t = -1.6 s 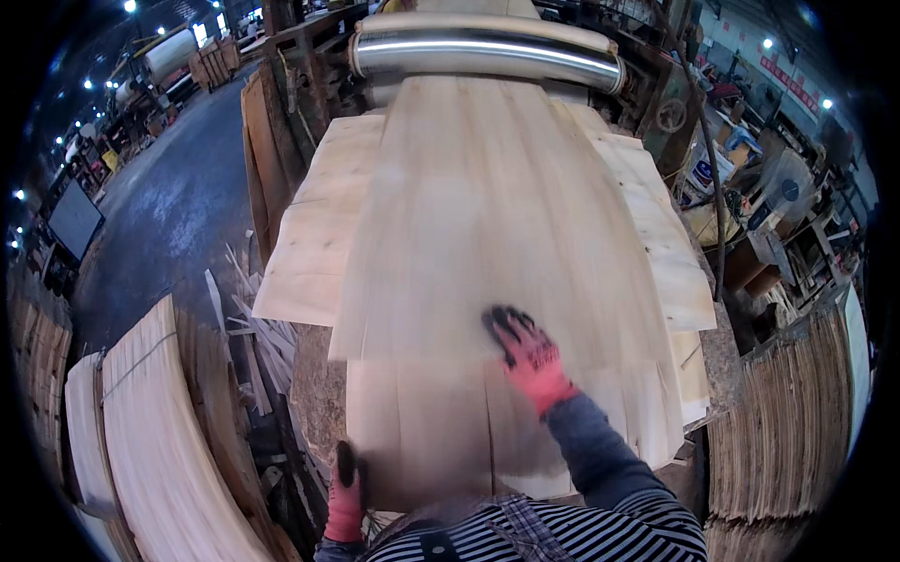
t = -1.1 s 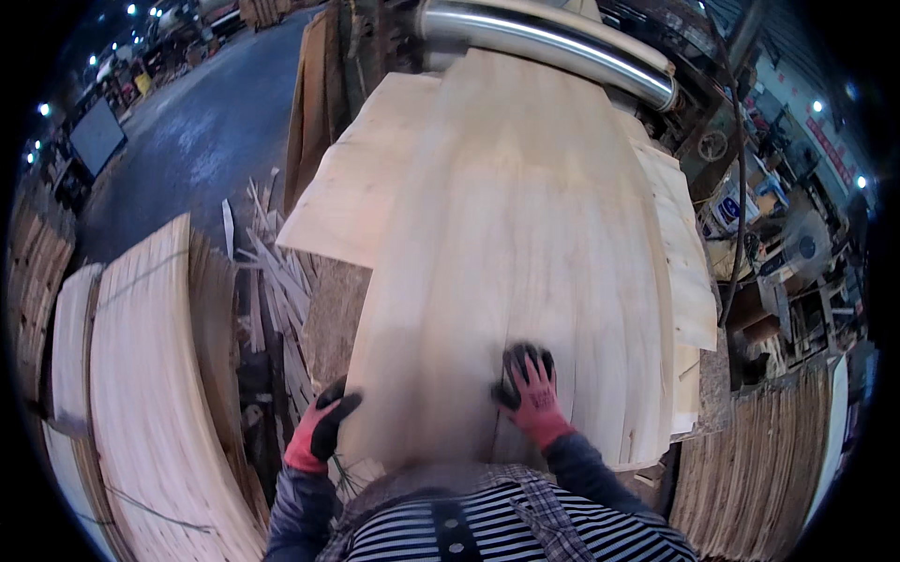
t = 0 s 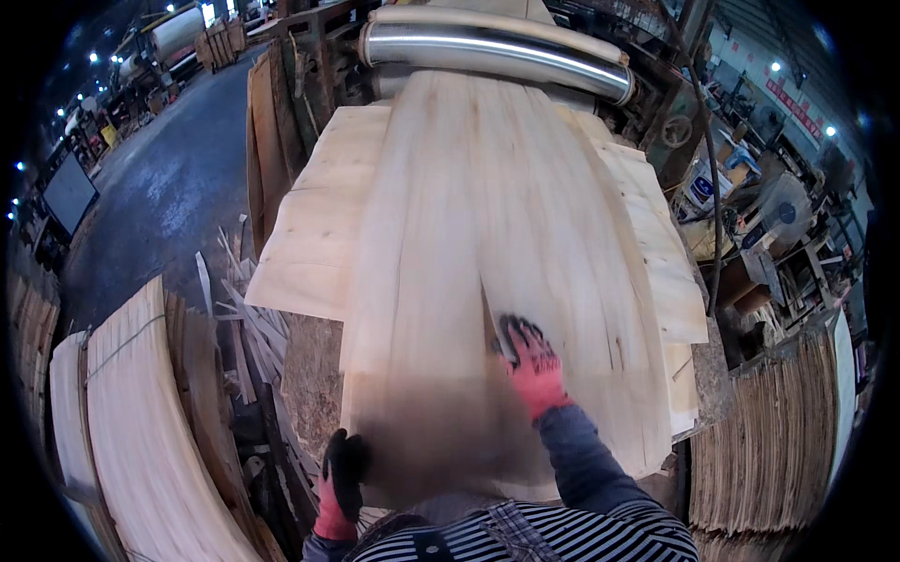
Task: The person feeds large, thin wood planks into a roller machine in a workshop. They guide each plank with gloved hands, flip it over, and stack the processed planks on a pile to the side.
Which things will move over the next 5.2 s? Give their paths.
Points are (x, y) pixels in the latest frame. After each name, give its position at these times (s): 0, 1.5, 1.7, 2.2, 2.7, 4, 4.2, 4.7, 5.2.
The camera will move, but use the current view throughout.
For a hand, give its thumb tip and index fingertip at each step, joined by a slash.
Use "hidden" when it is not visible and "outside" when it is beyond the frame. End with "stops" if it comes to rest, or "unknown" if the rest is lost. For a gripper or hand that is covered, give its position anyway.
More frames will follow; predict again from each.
tan wood veneer sheet: (499, 438) (518, 345) (488, 336) (511, 198) hidden hidden hidden hidden hidden
tan wood veneer sheet: hidden hidden hidden (485, 393) (513, 299) (509, 193) (489, 140) (489, 140) hidden
tan wood veneer sheet: hidden hidden hidden hidden hidden (499, 389) (499, 389) (418, 433) (447, 365)
left hand: (344, 456)/(345, 434) (428, 524)/(403, 460) (380, 485)/(359, 434) (370, 476)/(352, 440) (362, 466)/(333, 437) (375, 484)/(347, 447) (367, 475)/(349, 446) (425, 551)/(427, 510) (367, 481)/(345, 453)
right hand: (503, 359)/(512, 326) (516, 515)/(537, 477) (577, 492)/(602, 463) (537, 316)/(550, 283) (532, 428)/(564, 399) (517, 300)/(533, 267) (495, 312)/(517, 277) (523, 520)/(544, 477) (540, 463)/(552, 426)

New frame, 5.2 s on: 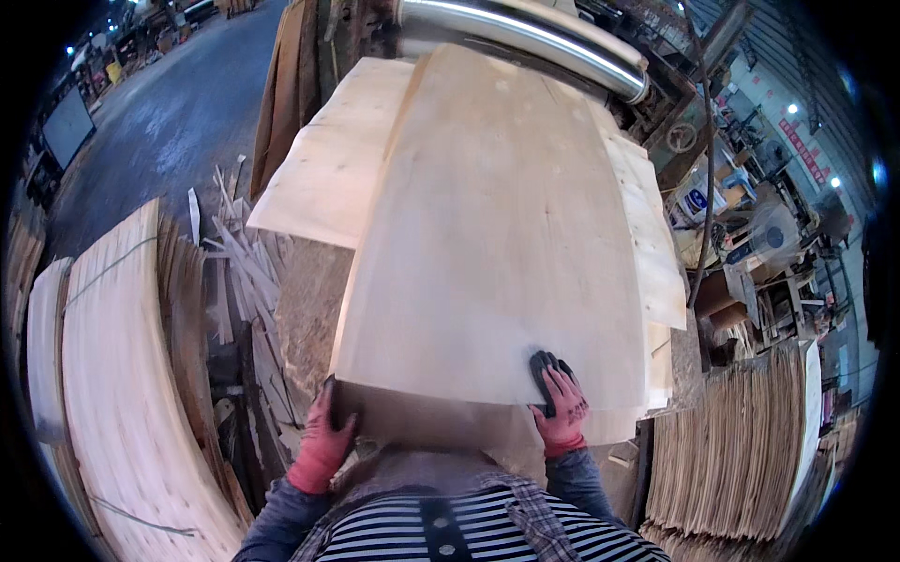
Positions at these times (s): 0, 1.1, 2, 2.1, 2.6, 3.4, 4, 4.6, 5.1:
tan wood veneer sheet: (499, 232) (449, 99) hidden hidden hidden hidden hidden hidden hidden
tan wood veneer sheet: (457, 421) (519, 272) (500, 160) (508, 147) hidden hidden hidden hidden hidden
knotted wood veneer sheet: hidden (485, 311) (485, 311) (485, 311) (473, 264) (499, 174) (490, 127) (479, 79) hidden
tan wood veneer sheet: hidden hidden hidden hidden (352, 329) (352, 329) (481, 234) (403, 349) (505, 178)
left hand: (353, 415)/(333, 383) (446, 469)/(449, 431) (337, 413)/(324, 381) (340, 410)/(328, 376) (399, 409)/(394, 386) (357, 407)/(325, 367) (352, 409)/(326, 372) (367, 466)/(377, 423) (333, 407)/(315, 379)
right hand: (526, 409)/(541, 370) (511, 467)/(528, 430) (517, 282)/(525, 248) (506, 247)/(520, 221) (498, 444)/(507, 409) (518, 330)/(527, 295) (489, 352)/(506, 319) (528, 484)/(549, 454) (513, 339)/(518, 299)

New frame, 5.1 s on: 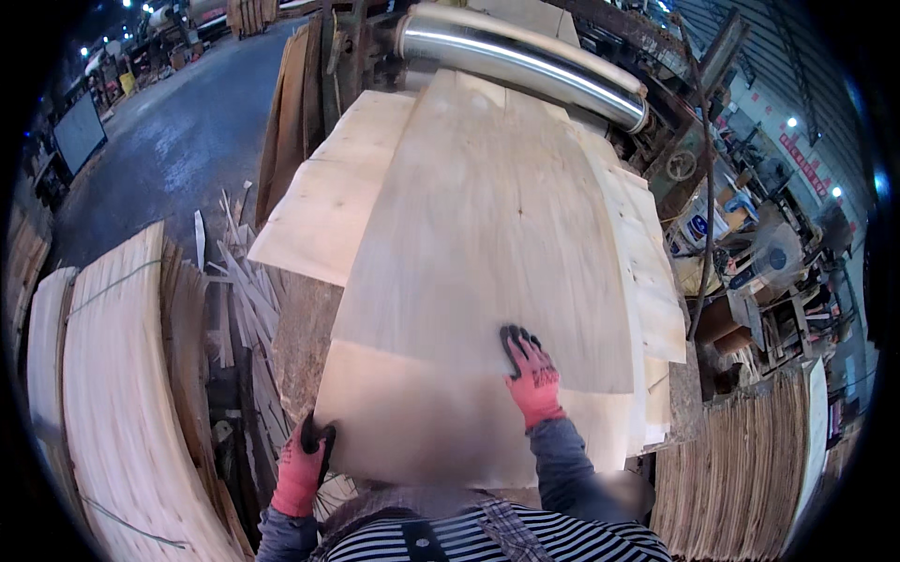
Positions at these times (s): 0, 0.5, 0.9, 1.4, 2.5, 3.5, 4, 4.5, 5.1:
tan wood veneer sheet: (485, 232) (497, 162) (444, 159) hidden hidden hidden hidden hidden hidden
pale veneer sheet with dark patch: (464, 429) (470, 333) (540, 319) (469, 288) (488, 281) (528, 187) (655, 279) (648, 200) (543, 163)
left hand: (326, 439)/(309, 411) (316, 444)/(302, 418) (444, 535)/(431, 445) (387, 456)/(380, 426) (405, 441)/(389, 409) (416, 435)/(402, 390) (421, 426)/(405, 384) (422, 418)/(404, 378) (413, 434)/(398, 396)
right hand: (506, 378)/(510, 340) (458, 356)/(471, 319) (507, 487)/(528, 461) (532, 465)/(542, 429) (528, 488)/(541, 443) (517, 284)/(525, 254) (720, 468)/(726, 455) (706, 384)/(716, 370) (536, 259)/(546, 229)

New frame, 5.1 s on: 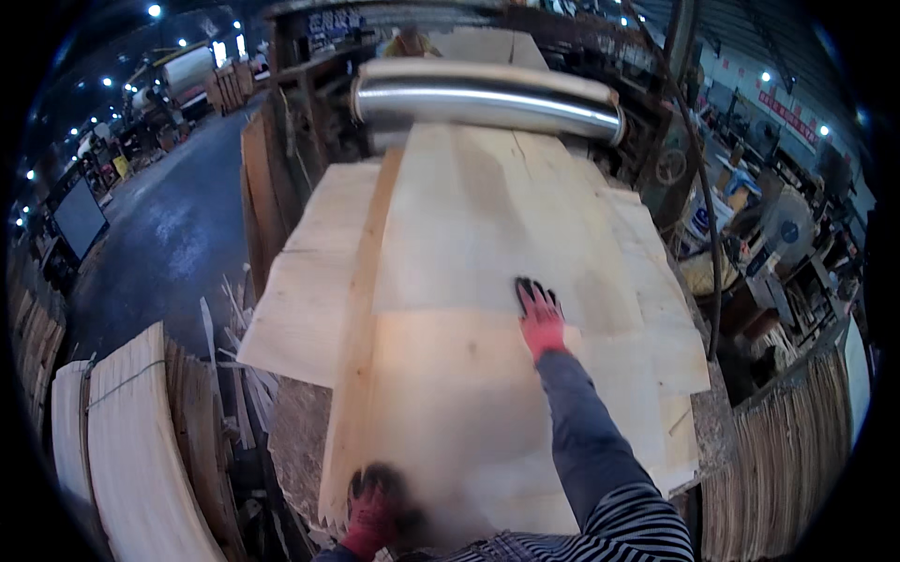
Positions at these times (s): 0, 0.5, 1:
pale veneer sheet with dark patch: (499, 225) (470, 200) hidden
cream wood veneer sheet: (485, 407) (473, 408) (439, 478)
left hand: (415, 518)/(395, 484) (400, 501)/(358, 471) (386, 553)/(379, 523)
right hand: (519, 323)/(523, 290) (517, 502)/(551, 456) (560, 512)/(569, 486)

